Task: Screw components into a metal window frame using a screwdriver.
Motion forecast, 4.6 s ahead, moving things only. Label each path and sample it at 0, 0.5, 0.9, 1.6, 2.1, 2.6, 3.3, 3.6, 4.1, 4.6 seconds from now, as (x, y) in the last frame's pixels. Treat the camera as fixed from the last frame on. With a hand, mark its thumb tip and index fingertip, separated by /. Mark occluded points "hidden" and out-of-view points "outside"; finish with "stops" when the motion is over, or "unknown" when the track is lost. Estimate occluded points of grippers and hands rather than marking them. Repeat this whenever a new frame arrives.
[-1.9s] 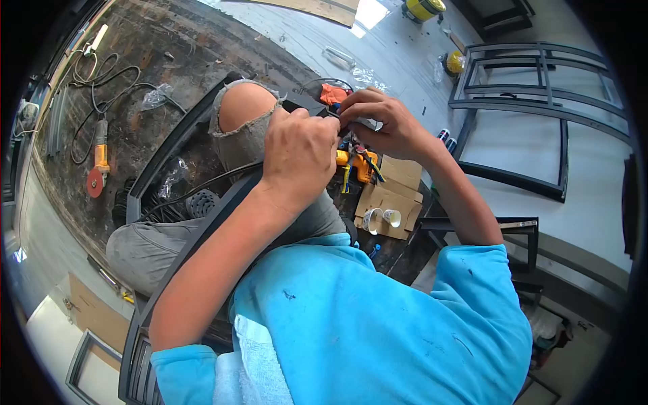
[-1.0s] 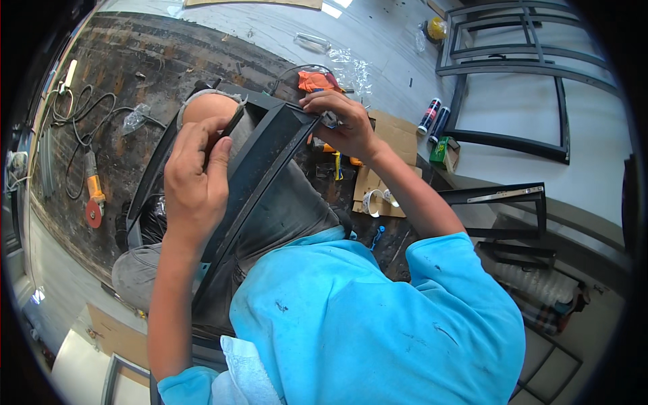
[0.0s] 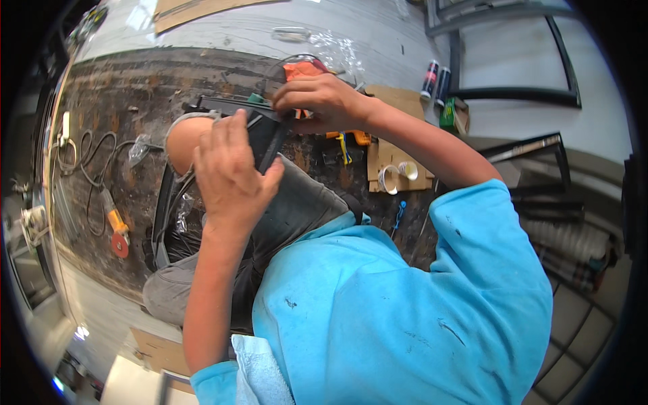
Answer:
dark metal window frame: (263, 137) (240, 153) (139, 183) (92, 164) (89, 149) (90, 144) (89, 149) (91, 141) (95, 181) (212, 165)
black rubber seal strip: (182, 188) (231, 134) hidden hidden (101, 71) (104, 65) (100, 68) (96, 64) (94, 96) (196, 143)
left hand: (271, 157)/(241, 110) (252, 171)/(227, 125) (144, 202)/(118, 144) (108, 109)/(106, 89) (113, 92)/(115, 74) (112, 89)/(118, 70) (119, 86)/(120, 73) (99, 63)/(109, 70) (122, 127)/(110, 98) (228, 176)/(184, 147)
right hand: (290, 123)/(279, 111) (273, 136)/(260, 122) (170, 162)/(161, 139) (105, 101)/(114, 90) (113, 83)/(119, 79) (115, 85)/(121, 69) (126, 60)/(124, 65) (120, 70)/(113, 73) (129, 98)/(123, 101) (254, 140)/(227, 135)

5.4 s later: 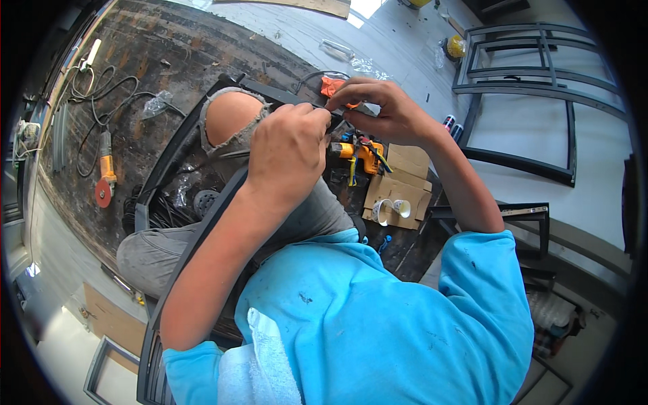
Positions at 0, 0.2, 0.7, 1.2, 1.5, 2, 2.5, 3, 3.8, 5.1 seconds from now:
dark metal window frame: (215, 211) (217, 212) (218, 210) (223, 209) (222, 206) (223, 205) (229, 207) (233, 199) (237, 198) (293, 119)
black rubber seal strip: (225, 156) (222, 155) (225, 156) (228, 160) (227, 162) (228, 159) (234, 160) (235, 158) (235, 159) (309, 142)
left hand: (322, 134)/(320, 127) (324, 132)/(322, 125) (320, 132)/(318, 131) (323, 129)/(320, 127) (323, 128)/(318, 127) (323, 131)/(320, 129) (327, 139)/(328, 134) (325, 141)/(325, 132) (325, 141)/(326, 138) (304, 153)/(304, 138)
right hand: (346, 115)/(330, 107) (342, 119)/(330, 112) (340, 117)/(329, 112) (347, 130)/(333, 117) (345, 131)/(333, 120) (343, 135)/(330, 122) (342, 136)/(334, 123) (341, 135)/(330, 122) (336, 138)/(330, 126) (340, 136)/(342, 135)

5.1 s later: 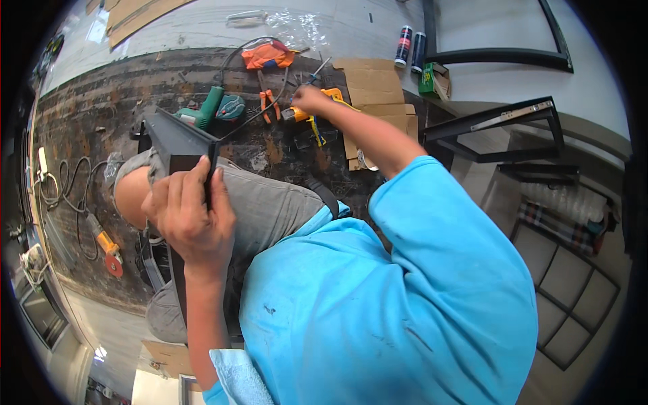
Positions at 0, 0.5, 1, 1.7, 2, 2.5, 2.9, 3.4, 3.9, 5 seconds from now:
dark metal window frame: (182, 152) (183, 154) (187, 152) (184, 284) (186, 286) (183, 280) (182, 275) (188, 273) (193, 271) (195, 273)
black rubber seal strip: (213, 162) (206, 180) (208, 181) (220, 157) (160, 246) (163, 239) (166, 237) (172, 232) (179, 228) (179, 231)
blue and black screwdriver: (381, 189) (381, 189) (381, 189) (380, 188) (375, 179) (299, 155) (296, 115) (218, 6) (142, 58) (137, 150)
left hand: (214, 175)/(204, 162) (210, 180)/(199, 166) (215, 179)/(205, 164) (223, 171)/(214, 162) (225, 170)/(215, 159) (228, 168)/(217, 156) (230, 164)/(218, 152) (233, 164)/(223, 150) (243, 165)/(227, 148) (241, 169)/(230, 161)
right hand: (286, 101)/(288, 98) (249, 166)/(251, 161) (349, 179)/(348, 181) (372, 197)/(374, 186) (377, 202)/(368, 186) (309, 171)/(299, 164) (311, 114)/(300, 97) (171, 32)/(170, 28) (149, 71)/(141, 54) (160, 120)/(153, 100)

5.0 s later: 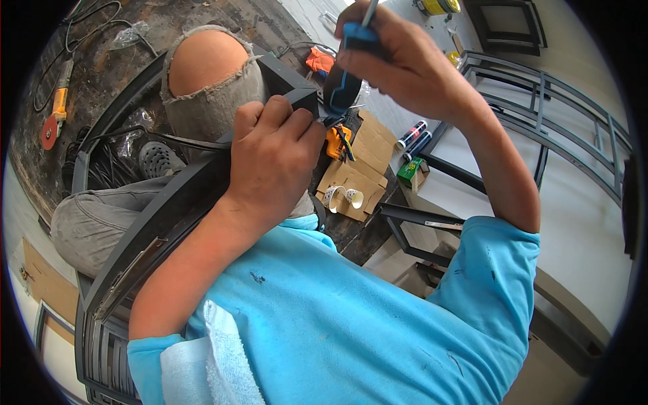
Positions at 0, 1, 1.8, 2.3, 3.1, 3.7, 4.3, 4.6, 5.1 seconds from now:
blue and black screwdriver: (354, 53) (363, 55) (392, 80) (361, 82) (369, 84) (355, 81) (370, 58) (366, 69) (418, 90)
left hand: (315, 142)/(317, 129) (316, 140)/(324, 129) (311, 142)/(314, 135) (306, 147)/(318, 131) (301, 145)/(306, 143) (303, 144)/(309, 136) (309, 148)/(310, 137) (307, 150)/(308, 139) (316, 149)/(324, 130)
right hand: (353, 52)/(357, 34) (358, 44)/(365, 32) (367, 80)/(372, 54) (350, 61)/(361, 44) (344, 69)/(354, 44) (343, 65)/(362, 60) (357, 49)/(368, 30) (345, 58)/(356, 39) (406, 103)/(402, 90)

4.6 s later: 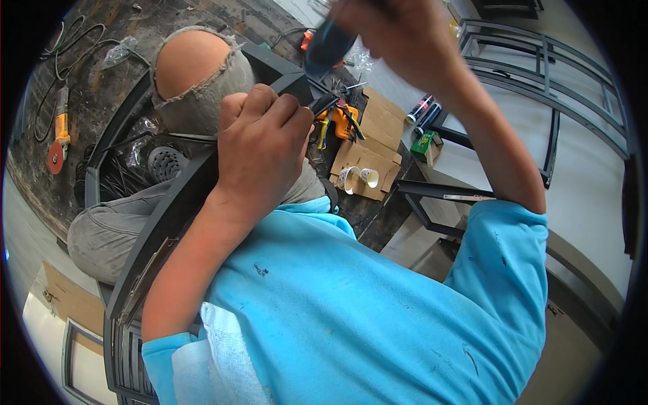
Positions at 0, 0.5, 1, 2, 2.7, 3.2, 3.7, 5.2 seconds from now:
black rubber seal strip: (190, 138) (200, 139) (144, 133) (188, 139) (192, 135) (198, 136) (190, 130) (199, 126)
blue and black screwdriver: (336, 32) (402, 48) (405, 75) (423, 110) (410, 89) (459, 81) (457, 102) (414, 118)
left hand: (305, 130)/(304, 118) (314, 128)/(319, 107) (334, 109)/(325, 102) (312, 120)/(314, 104) (314, 117)/(316, 106) (315, 121)/(321, 117) (311, 127)/(317, 101) (314, 122)/(313, 114)
right hand: (322, 30)/(331, 11) (395, 66)/(389, 54) (433, 90)/(410, 66) (466, 118)/(438, 94) (450, 80)/(456, 88) (497, 101)/(471, 75) (496, 135)/(458, 94) (473, 140)/(440, 117)

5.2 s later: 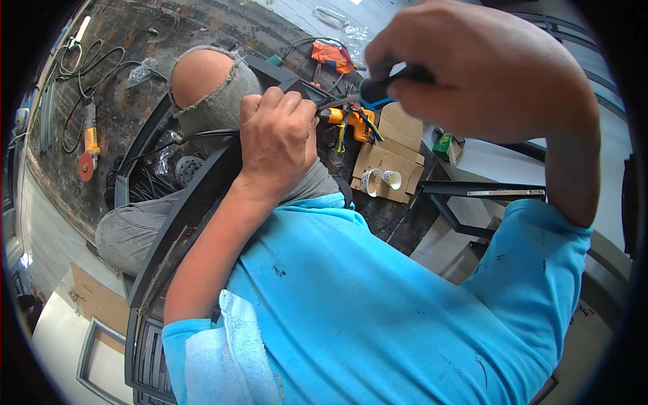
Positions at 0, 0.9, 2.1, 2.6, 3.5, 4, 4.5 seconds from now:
dark metal window frame: (200, 192) (192, 200) (188, 200) (195, 179) (172, 242) (193, 208) (193, 196)
black rubber seal strip: (210, 133) (157, 155) (137, 164) (138, 169) (143, 181) (170, 155) (198, 131)
blue and black screwdriver: (377, 91) (128, 130) (106, 221) (111, 359) hidden hidden outside
left hand: (314, 120)/(312, 113) (332, 94)/(324, 89) (338, 88)/(329, 87) (344, 82)/(334, 69) (343, 132)/(340, 81) (320, 96)/(326, 87) (308, 121)/(304, 108)
right hand: (431, 94)/(413, 89) (154, 102)/(124, 100) (117, 214)/(103, 211) (115, 350)/(108, 357) unknown

